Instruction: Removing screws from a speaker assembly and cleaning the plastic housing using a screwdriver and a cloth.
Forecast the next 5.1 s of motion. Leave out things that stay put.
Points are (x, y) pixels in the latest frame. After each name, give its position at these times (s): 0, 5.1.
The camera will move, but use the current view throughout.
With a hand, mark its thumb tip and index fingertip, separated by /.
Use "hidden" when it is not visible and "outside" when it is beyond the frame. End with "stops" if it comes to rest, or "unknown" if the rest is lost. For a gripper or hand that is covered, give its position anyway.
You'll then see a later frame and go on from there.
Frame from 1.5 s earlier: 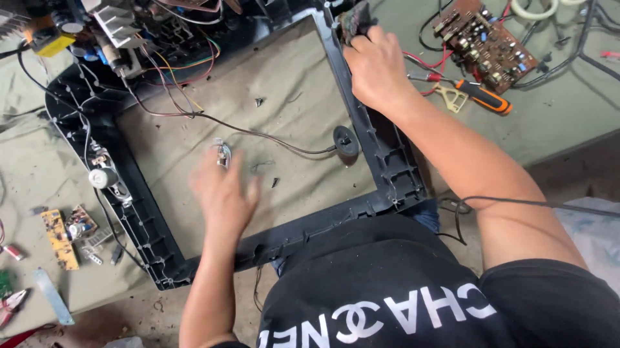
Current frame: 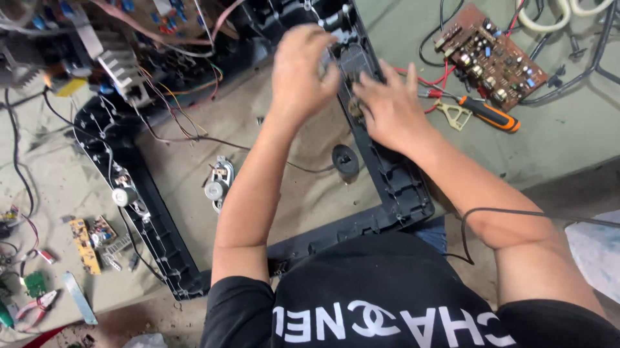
dark multicolored cloth rag: (356, 104) (336, 56)
right hand: (367, 107)/(356, 85) (342, 72)/(355, 79)

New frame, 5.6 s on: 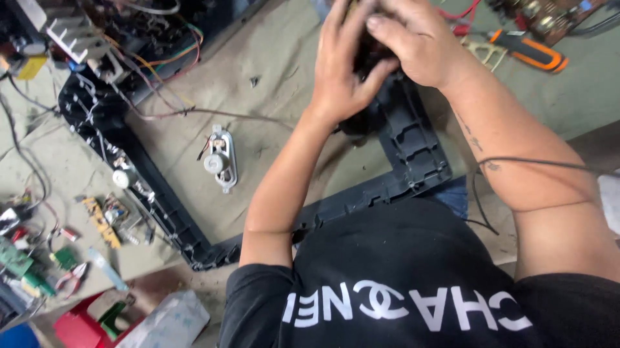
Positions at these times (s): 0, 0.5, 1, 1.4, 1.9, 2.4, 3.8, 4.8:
dark multicolored cloth rag: (368, 48) outside outside (357, 17) (373, 55) outside (343, 81) outside
left hand: (381, 49)/(360, 1) (357, 4)/outside (341, 6)/(340, 8) (367, 50)/(369, 52) (364, 55)/(363, 57) outside (325, 86)/(332, 74) outside
right hand: (373, 18)/(364, 14) (382, 43)/(384, 5) (381, 47)/(379, 7) (388, 46)/(377, 5) (386, 46)/(379, 6) (383, 49)/(379, 11) (351, 93)/(350, 82) (485, 81)/(498, 50)

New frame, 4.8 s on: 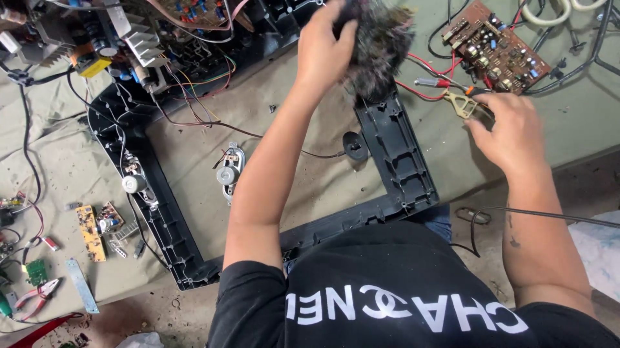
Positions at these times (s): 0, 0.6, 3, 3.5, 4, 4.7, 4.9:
dark multicolored cloth rag: (376, 46) (358, 13) (362, 32) (361, 26) (358, 27) (364, 37) (361, 37)
orange and black screwdriver: (475, 92) (493, 103) (420, 24) (412, 32) (428, 36) (416, 60) (420, 65)
left hand: (351, 27)/(348, 11) (369, 57)/(360, 24) (370, 50)/(362, 25) (368, 48)/(359, 16) (362, 55)/(368, 39) (367, 47)/(365, 24) (366, 51)/(362, 21)
right hand: (469, 119)/(478, 97) (501, 112)/(505, 94) (395, 22)/(395, 23) (393, 30)/(390, 33) (407, 31)/(404, 33) (395, 57)/(391, 53) (398, 61)/(395, 57)

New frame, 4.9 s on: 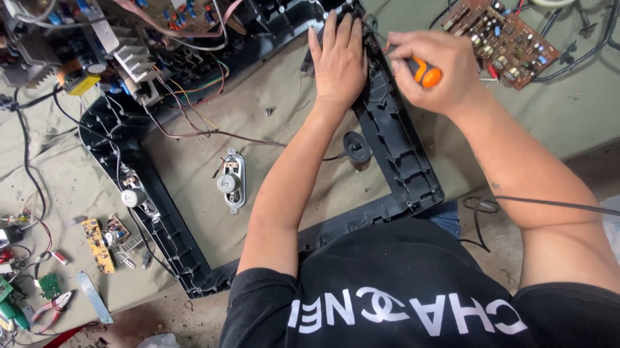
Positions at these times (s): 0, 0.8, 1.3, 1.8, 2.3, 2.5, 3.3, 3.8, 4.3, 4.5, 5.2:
dark multicolored cloth rag: (356, 37) (354, 34) (357, 32) (355, 34) (349, 36) (349, 36) (248, 67) (334, 51) (338, 54) (340, 55) (345, 59)
orange and black screwdriver: (418, 69) (406, 49) (403, 67) (403, 63) (434, 51) (461, 56) (487, 62) (480, 74) (479, 74) (484, 76) (460, 78)
left hand: (362, 51)/(357, 21) (363, 53)/(359, 29) (362, 50)/(361, 30) (364, 50)/(360, 27) (356, 57)/(362, 50) (351, 63)/(359, 65) (197, 48)/(190, 43) (360, 72)/(351, 48) unknown
right hand: (395, 65)/(392, 61) (384, 46)/(381, 44) (385, 62)/(380, 56) (382, 60)/(381, 56) (415, 46)/(407, 51) (453, 50)/(445, 52) (502, 58)/(494, 57) (496, 70)/(488, 70) (495, 73)/(487, 71) (498, 73)/(490, 72) (476, 73)/(466, 75)

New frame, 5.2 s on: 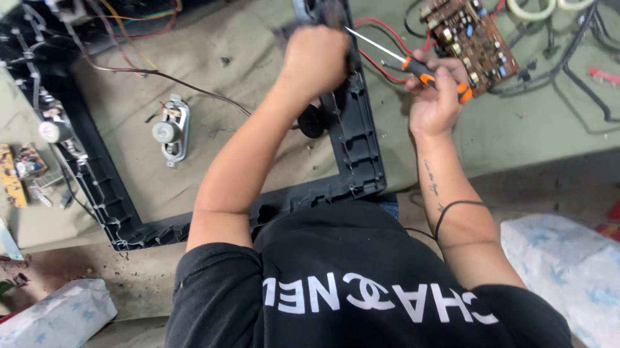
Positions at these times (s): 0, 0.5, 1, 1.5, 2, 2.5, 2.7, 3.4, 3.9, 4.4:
dark multicolored cloth rag: (320, 25) (311, 47) (332, 40) (332, 16) (339, 51) outside outside outside (306, 29) outside
orange and black screwdriver: (426, 73) (427, 75) (426, 78) (426, 74) (433, 73) (435, 70) (439, 70) (438, 66) (349, 89) (349, 89)
left hand: (334, 63)/(334, 63) (337, 72)/(345, 68) (345, 60)/(343, 21) (322, 38)/(327, 38) (326, 53)/(333, 47) outside outside (306, 5)/outside (297, 35)/(298, 18) (327, 72)/(309, 30)
right hand: (441, 72)/(433, 72) (444, 64)/(438, 63) (437, 63)/(430, 65) (442, 62)/(434, 62) (459, 65)/(443, 67) (461, 63)/(444, 67) (461, 65)/(444, 67) (466, 63)/(450, 63) (341, 87)/(355, 59) outside

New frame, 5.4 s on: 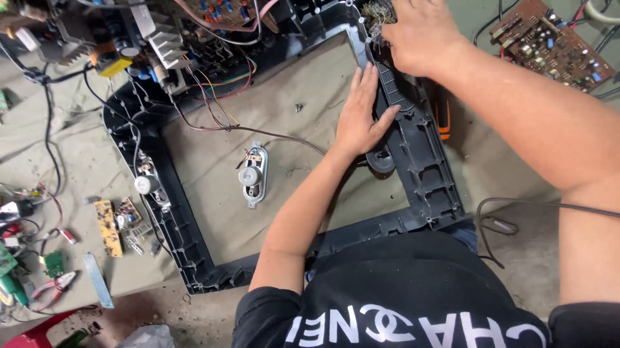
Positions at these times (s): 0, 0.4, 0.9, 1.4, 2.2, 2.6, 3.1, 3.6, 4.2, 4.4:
dark multicolored cloth rag: (380, 19) (375, 22) (376, 21) (370, 5) (377, 12) (384, 18) (372, 9) outside stops
right hand: (395, 46)/(391, 37) (378, 45)/(388, 35) (382, 50)/(387, 45) (373, 19)/(379, 11) (384, 12)/(382, 13) (369, 13)/(380, 19) (381, 17)/(379, 18) (374, 11)/(377, 11) (367, 11)/(372, 12) (366, 17)/(372, 22)

